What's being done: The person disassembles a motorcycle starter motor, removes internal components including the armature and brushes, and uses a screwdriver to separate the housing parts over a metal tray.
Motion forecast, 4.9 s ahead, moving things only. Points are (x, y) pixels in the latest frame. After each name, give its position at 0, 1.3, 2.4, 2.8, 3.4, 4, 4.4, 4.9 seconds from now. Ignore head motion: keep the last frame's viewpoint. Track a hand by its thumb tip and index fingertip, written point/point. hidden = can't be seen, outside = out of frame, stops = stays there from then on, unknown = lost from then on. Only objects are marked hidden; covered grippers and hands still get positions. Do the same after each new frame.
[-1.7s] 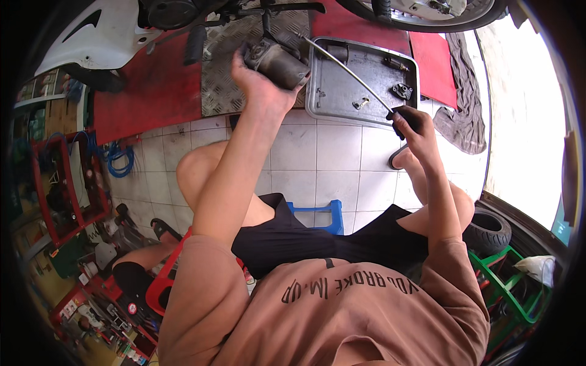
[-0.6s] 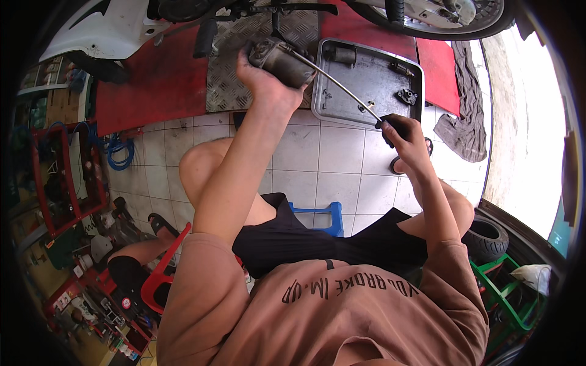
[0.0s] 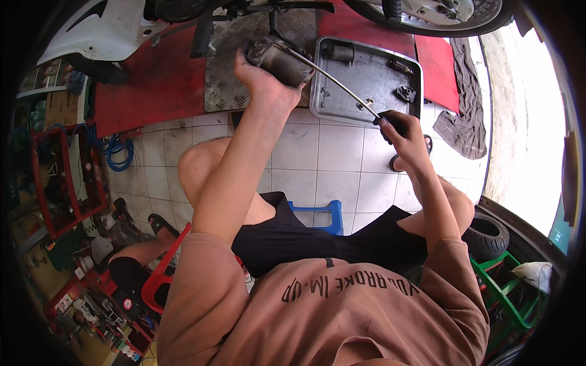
grey metal starter motor: (279, 61) (301, 67) (292, 76) (291, 76) (290, 75) (292, 74) stops
long blue-handled screwdriver: (346, 90) (368, 94) (358, 99) (355, 98) (352, 97) (357, 95) stops
left hand: (243, 47)/(276, 33) (268, 49)/(292, 44) (264, 58)/(288, 51) (263, 59)/(287, 52) (261, 60)/(287, 53) (261, 58)/(288, 51) (260, 59)/(287, 52) (265, 58)/(291, 53)
right hand: (379, 121)/(380, 125) (401, 123)/(405, 121) (394, 125)/(398, 128) (393, 123)/(396, 125) (382, 124)/(392, 120) (391, 124)/(396, 119) (394, 115)/(395, 115) (388, 126)/(393, 124)

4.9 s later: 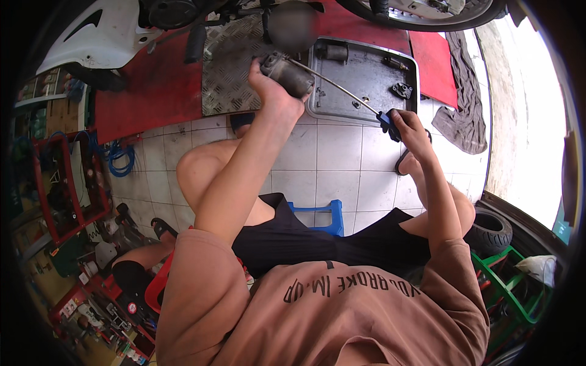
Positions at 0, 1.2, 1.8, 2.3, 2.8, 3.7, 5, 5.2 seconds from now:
right hand: (383, 123)/(388, 121) (381, 122)/(391, 114) (393, 118)/(402, 109) (391, 123)/(404, 116) (388, 122)/(396, 122) (384, 123)/(392, 117) (383, 121)/(390, 115) (381, 125)/(389, 121)

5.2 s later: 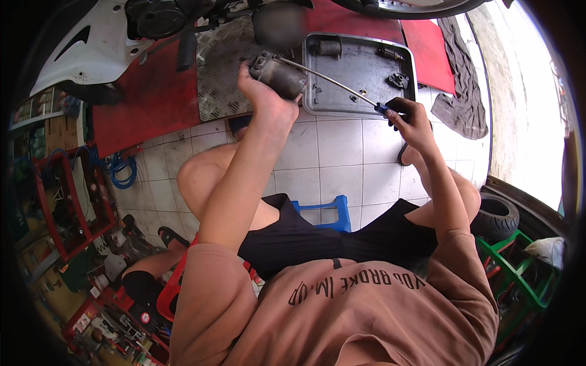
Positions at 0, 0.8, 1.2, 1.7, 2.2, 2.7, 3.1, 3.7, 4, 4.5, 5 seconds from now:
long blue-handled screwdriver: (346, 88) (345, 87) (346, 91) (348, 90) (355, 87) (373, 60) (367, 70) (348, 76) (341, 75) (337, 76) (343, 80)
left hand: (244, 64)/(270, 53) (248, 62)/(271, 52) (250, 63)/(274, 55) (249, 63)/(276, 57) (253, 64)/(280, 60) (247, 58)/(267, 53) (249, 58)/(274, 52) (257, 62)/(281, 57) stops
right hand: (381, 117)/(389, 112) (382, 118)/(391, 112) (383, 118)/(388, 112) (384, 116)/(389, 110) (389, 109)/(397, 105) (400, 89)/(407, 98) (393, 93)/(401, 100) (360, 89)/(365, 93) (351, 88)/(357, 95) (344, 85)/(349, 98) (350, 86)/(347, 94)

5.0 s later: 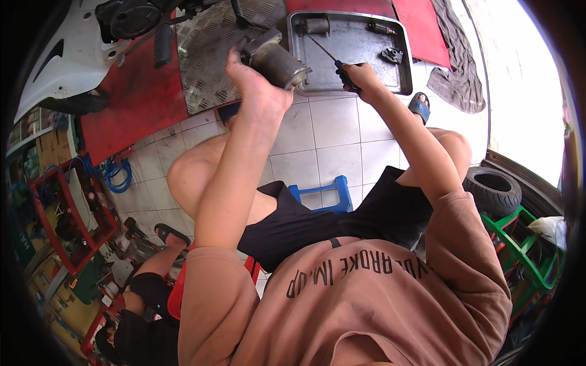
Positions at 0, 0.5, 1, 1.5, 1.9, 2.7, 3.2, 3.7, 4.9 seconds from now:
long blue-handled screwdriver: (332, 58) (335, 59) (331, 57) (332, 58) (334, 60) (335, 58) (335, 63) (340, 65) (344, 68)
right hand: (341, 64)/(337, 72) (342, 66)/(344, 77) (337, 66)/(341, 76) (338, 65)/(341, 76) (341, 66)/(344, 77) (342, 65)/(345, 76) (348, 71)/(350, 80) (354, 72)/(358, 83) (362, 73)/(370, 86)

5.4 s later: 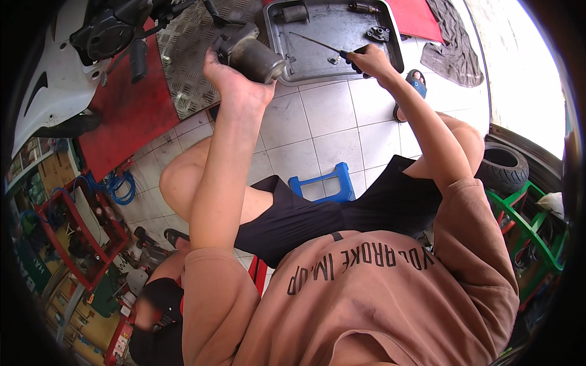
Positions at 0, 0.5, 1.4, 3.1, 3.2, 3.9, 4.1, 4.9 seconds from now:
right hand: (346, 54)/(357, 67) (340, 52)/(350, 63) (340, 55)/(350, 65) (341, 55)/(347, 64) (340, 55)/(347, 64) (341, 53)/(350, 64) (343, 53)/(351, 64) (345, 44)/(354, 48)

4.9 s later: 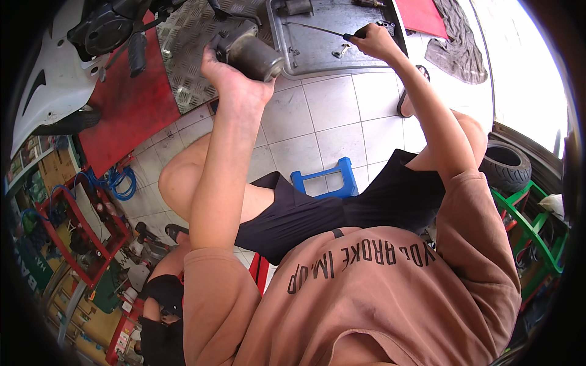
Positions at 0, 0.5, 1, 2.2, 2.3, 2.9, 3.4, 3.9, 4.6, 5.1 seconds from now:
long blue-handled screwdriver: (333, 33) (333, 33) (337, 31) (337, 32) (337, 32) (334, 31) (331, 28) (331, 28) (334, 28) (346, 32)
right hand: (349, 38)/(358, 41) (350, 37)/(358, 37) (354, 36)/(367, 42) (353, 36)/(366, 42) (354, 37)/(366, 42) (351, 36)/(362, 39) (348, 34)/(359, 37) (346, 33)/(358, 37) (350, 35)/(362, 38) (362, 40)/(373, 42)

